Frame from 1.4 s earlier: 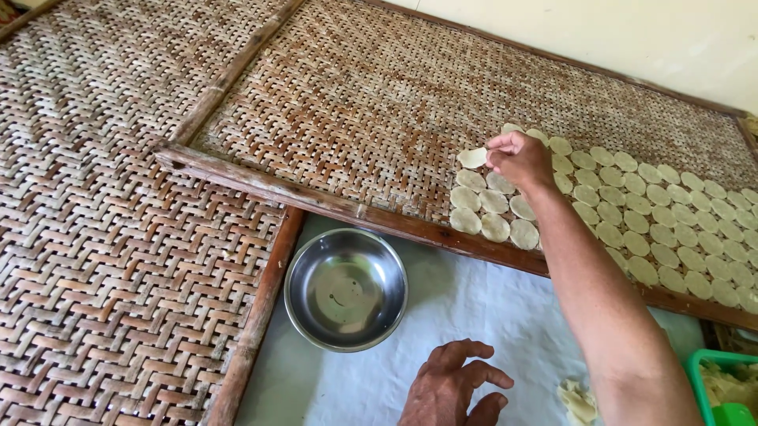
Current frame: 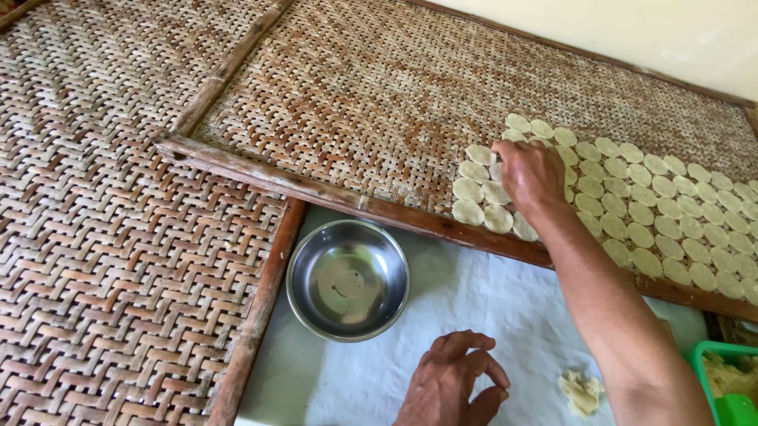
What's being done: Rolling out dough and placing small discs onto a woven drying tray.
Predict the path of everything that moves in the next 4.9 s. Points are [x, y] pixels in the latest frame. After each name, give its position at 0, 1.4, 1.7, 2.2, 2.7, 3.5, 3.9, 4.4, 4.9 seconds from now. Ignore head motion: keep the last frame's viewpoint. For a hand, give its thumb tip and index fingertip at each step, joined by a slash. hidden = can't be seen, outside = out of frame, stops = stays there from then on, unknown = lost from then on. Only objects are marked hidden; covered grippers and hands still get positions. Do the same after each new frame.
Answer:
green plastic spatula: [728, 421] [728, 421] outside [714, 421] outside outside outside outside outside
left hand: [495, 399]/[495, 384] [465, 394]/[487, 382] [459, 394]/[487, 383] [458, 395]/[487, 387] [457, 394]/[491, 389] [454, 394]/[482, 385] [444, 389]/[472, 382] [446, 396]/[466, 383] [456, 392]/[483, 385]
right hand: [509, 161]/[498, 153] [575, 406]/[586, 385] outside outside outside outside outside outside outside

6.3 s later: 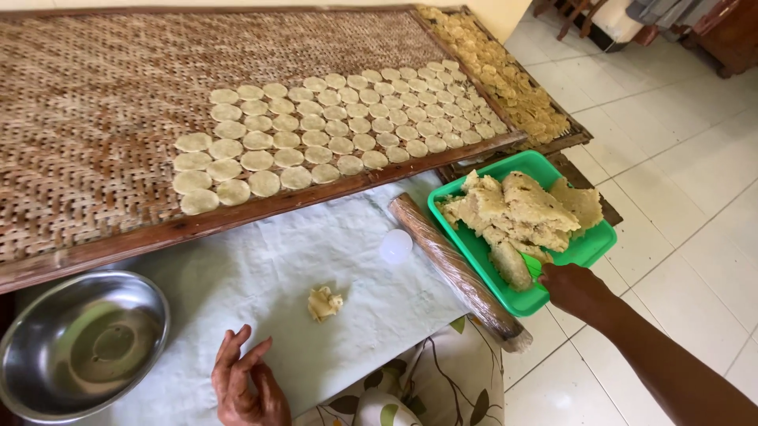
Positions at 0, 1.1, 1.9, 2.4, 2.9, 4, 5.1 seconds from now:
green plastic spatula: [534, 269] [520, 273] [524, 285] [516, 288] [524, 289] [353, 309] [501, 268]
portion of dough: [512, 265] [500, 263] [500, 269] [499, 269] [510, 270] [315, 312] [317, 312]
left hand: [251, 364]/[262, 344] [253, 367]/[268, 340] [251, 371]/[267, 345] [253, 371]/[261, 345] [251, 376]/[265, 355] [266, 377]/[278, 350] [317, 370]/[309, 371]
right hand: [540, 282]/[548, 281] [530, 289]/[532, 281] [529, 290]/[545, 304] [515, 281]/[538, 283] [517, 283]/[546, 294] [343, 319]/[356, 307] [524, 285]/[518, 268]

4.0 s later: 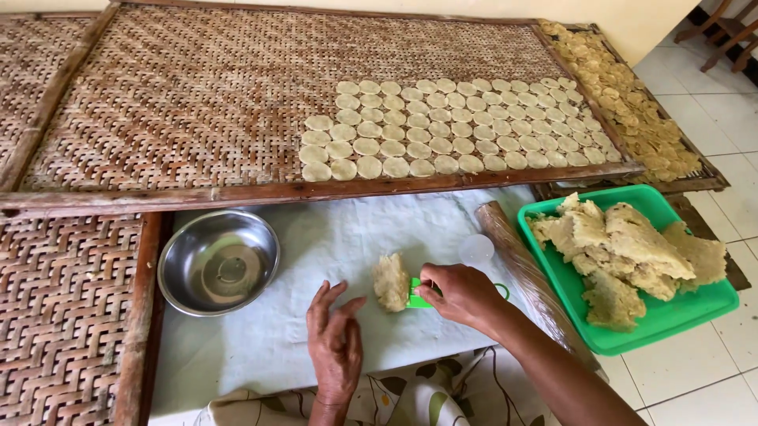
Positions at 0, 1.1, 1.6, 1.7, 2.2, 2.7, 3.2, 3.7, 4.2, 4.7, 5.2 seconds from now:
green plastic spatula: [420, 293] [580, 290] stops
portion of dough: [391, 282] [392, 282] [392, 282] [392, 282] [392, 282] [392, 282] [392, 282] [392, 282] [406, 279] [413, 289] [408, 290]
plastic-wrapped wooden rolling pin: [531, 282] [531, 282] [531, 282] [531, 282] [531, 282] [531, 282] [531, 282] [531, 282] [530, 281] [527, 284] [507, 272]
left hand: [346, 321]/[361, 300] [388, 327]/[382, 326] [324, 366]/[327, 361] [301, 372]/[310, 362] [239, 374]/[216, 334] [425, 336]/[405, 282] [379, 273]/[360, 241] [363, 302]/[368, 275] [409, 309]/[403, 277] [394, 300]/[405, 274] [371, 279]/[388, 250]
right hand: [416, 291]/[430, 285] [607, 305]/[602, 286] [276, 317]/[253, 259] [258, 315]/[229, 266] [259, 304]/[256, 293] [439, 276]/[396, 251] [477, 281]/[469, 254] [479, 249]/[473, 225] [529, 315]/[549, 279] [521, 309]/[541, 267] [510, 313]/[523, 261]

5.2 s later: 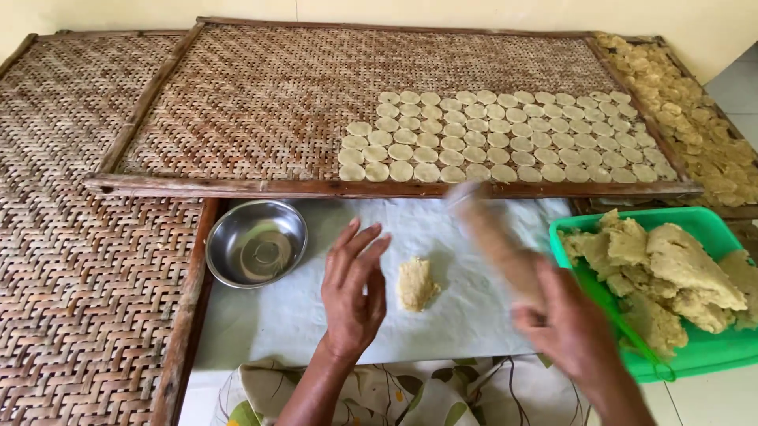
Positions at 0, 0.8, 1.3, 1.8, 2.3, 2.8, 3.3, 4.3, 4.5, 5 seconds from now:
portion of dough: [415, 284] [415, 284] [415, 284] [415, 284] [415, 284] [415, 284] [415, 284] [412, 305] stops
plastic-wrapped wooden rolling pin: [521, 272] [435, 297] [432, 284] [429, 273] [434, 297] [432, 286] [428, 278] [411, 256] [410, 253] [406, 267]
left hand: [370, 262]/[383, 234] [398, 264]/[389, 226] [398, 242]/[391, 207] [386, 240]/[392, 196] [401, 280]/[391, 240] [403, 253]/[390, 215] [395, 246]/[390, 204] [377, 295]/[366, 246] [372, 293]/[354, 241] [370, 306]/[354, 254]
right hand: [513, 309]/[529, 259] [427, 274]/[429, 241] [424, 249]/[425, 220] [416, 236]/[413, 204] [426, 274]/[423, 237] [427, 254]/[426, 222] [416, 244]/[411, 213] [429, 356]/[428, 328] [420, 352]/[415, 334] [431, 294]/[420, 285]

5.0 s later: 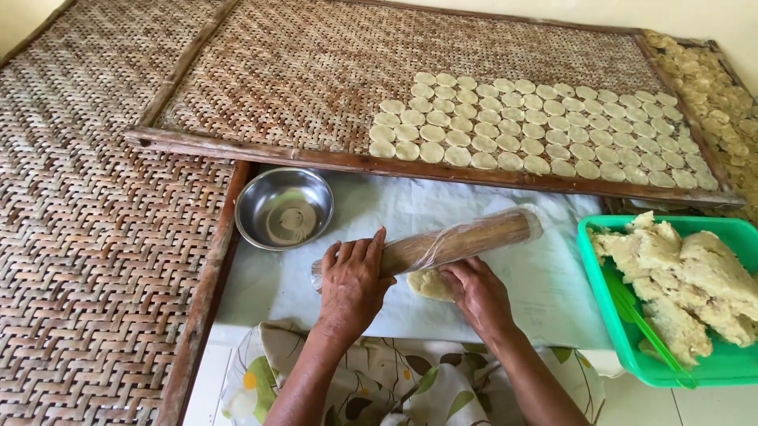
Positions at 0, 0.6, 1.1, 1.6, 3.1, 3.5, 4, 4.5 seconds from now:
portion of dough: [430, 283] [435, 262] stops
plastic-wrapped wooden rolling pin: [429, 248] [448, 271] [445, 284] [445, 258] [427, 257] [428, 251] [435, 262] [440, 281]
left hand: [391, 283]/[380, 229] [428, 264]/[414, 221] [415, 272]/[396, 241] [423, 214]/[416, 175] [407, 284]/[389, 240] [404, 240]/[385, 206] [417, 262]/[395, 234] [427, 300]/[410, 256]
right hand: [451, 278]/[442, 267] [477, 250]/[474, 225] [482, 264]/[474, 232] [480, 224]/[479, 197] [457, 272]/[450, 230] [440, 218]/[436, 184] [468, 233]/[459, 202] [484, 272]/[486, 235]

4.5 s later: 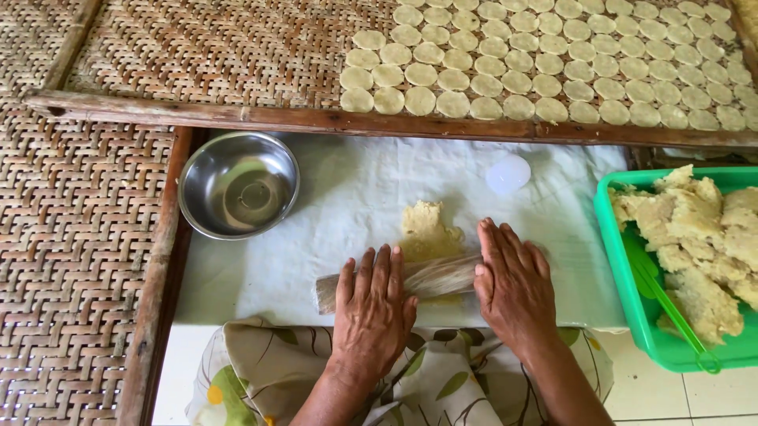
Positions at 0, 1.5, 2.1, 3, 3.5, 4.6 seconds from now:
portion of dough: [429, 243] [429, 243] [429, 243] [429, 243] [409, 289] [409, 274]
plastic-wrapped wooden rolling pin: [429, 279] [416, 259] [407, 282] [412, 257] [409, 246] [393, 241]
left hand: [413, 300]/[393, 249] [383, 246]/[365, 214] [373, 291]/[355, 247] [385, 241]/[369, 203] [377, 283]/[360, 233] [361, 276]/[338, 229]
right hand: [481, 267]/[486, 224] [459, 246]/[457, 214] [449, 287]/[453, 242] [447, 243]/[450, 205] [438, 323]/[441, 299] [460, 274]/[432, 254]

